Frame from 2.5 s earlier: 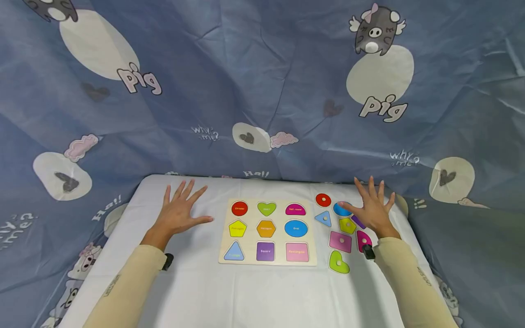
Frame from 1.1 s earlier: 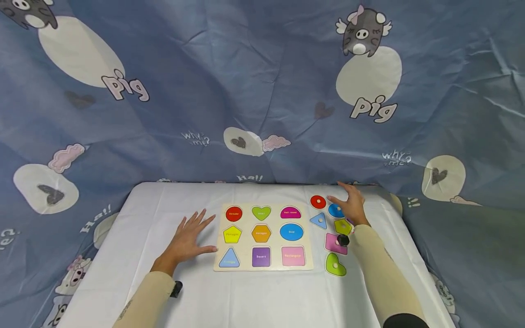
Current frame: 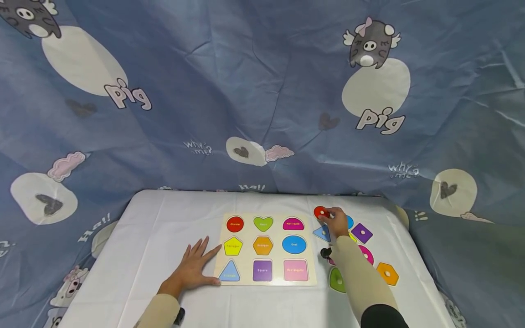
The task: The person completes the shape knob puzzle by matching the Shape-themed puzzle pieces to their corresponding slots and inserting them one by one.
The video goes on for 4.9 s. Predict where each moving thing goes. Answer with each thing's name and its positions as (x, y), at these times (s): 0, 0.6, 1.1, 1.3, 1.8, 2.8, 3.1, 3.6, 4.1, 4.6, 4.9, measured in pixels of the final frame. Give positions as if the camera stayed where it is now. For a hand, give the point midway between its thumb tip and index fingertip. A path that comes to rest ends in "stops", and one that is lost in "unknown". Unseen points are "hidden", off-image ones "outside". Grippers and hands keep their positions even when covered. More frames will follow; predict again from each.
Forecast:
red circle puzzle piece: (322, 212) (321, 213) (321, 213) (321, 213) (319, 211) (298, 215) (288, 217) (273, 218) (257, 217) (243, 223) (236, 223)
right hand: (317, 213) (316, 213) (318, 213) (318, 213) (315, 210) (294, 214) (282, 216) (268, 218) (253, 217) (239, 222) (233, 222)

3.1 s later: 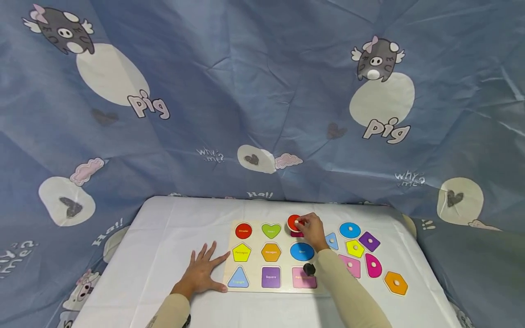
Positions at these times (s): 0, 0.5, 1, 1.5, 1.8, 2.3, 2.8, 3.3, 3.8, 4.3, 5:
red circle puzzle piece: (296, 222) (282, 223) (267, 223) (252, 228) (245, 228) stops
right hand: (290, 222) (277, 224) (261, 223) (248, 227) (242, 228) (238, 229) (238, 231) (238, 230) (239, 229) (252, 232) (285, 230)

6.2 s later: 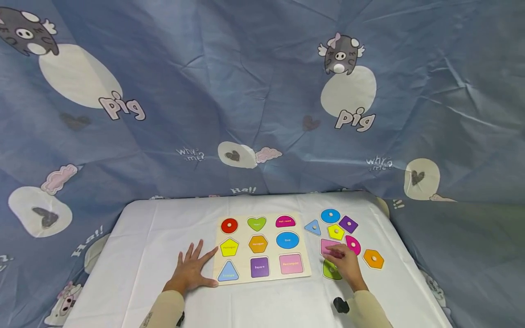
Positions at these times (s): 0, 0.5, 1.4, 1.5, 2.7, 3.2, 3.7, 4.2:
green heart puzzle piece: (331, 270) (330, 269) (327, 267) (325, 264) (280, 226) (269, 222) (262, 220) (255, 222)
right hand: (320, 252) (326, 269) (324, 267) (322, 264) (275, 226) (266, 221) (258, 220) (252, 222)

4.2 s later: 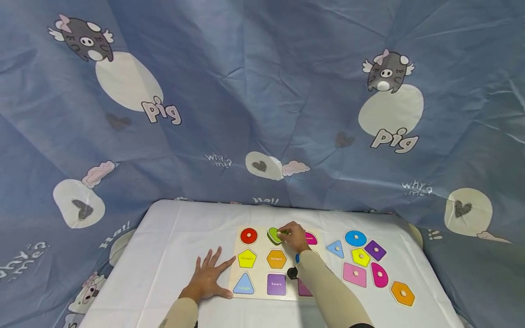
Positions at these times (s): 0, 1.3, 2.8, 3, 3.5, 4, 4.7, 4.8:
right hand: (273, 234) (271, 235) (324, 245) (336, 248) (361, 258) (375, 268) (376, 274) (376, 274)

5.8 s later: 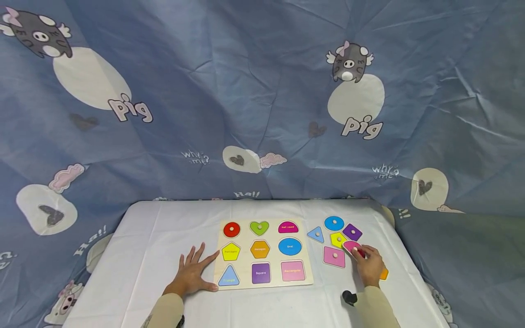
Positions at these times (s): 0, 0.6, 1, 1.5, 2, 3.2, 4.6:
magenta semicircle puzzle piece: (354, 249) (335, 240) (321, 235) (308, 227) (295, 223) (288, 227) (288, 227)
right hand: (352, 248) (331, 239) (317, 234) (303, 226) (291, 222) (284, 226) (292, 225)

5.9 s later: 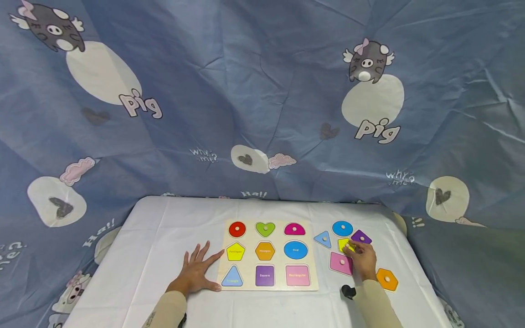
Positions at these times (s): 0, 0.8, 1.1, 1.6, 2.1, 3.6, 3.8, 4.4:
yellow pentagon puzzle piece: (346, 245) (345, 245) (345, 245) (346, 245) (341, 246) (280, 243) (272, 244) (252, 246)
right hand: (343, 246) (343, 246) (342, 246) (344, 246) (339, 246) (276, 242) (269, 243) (248, 245)

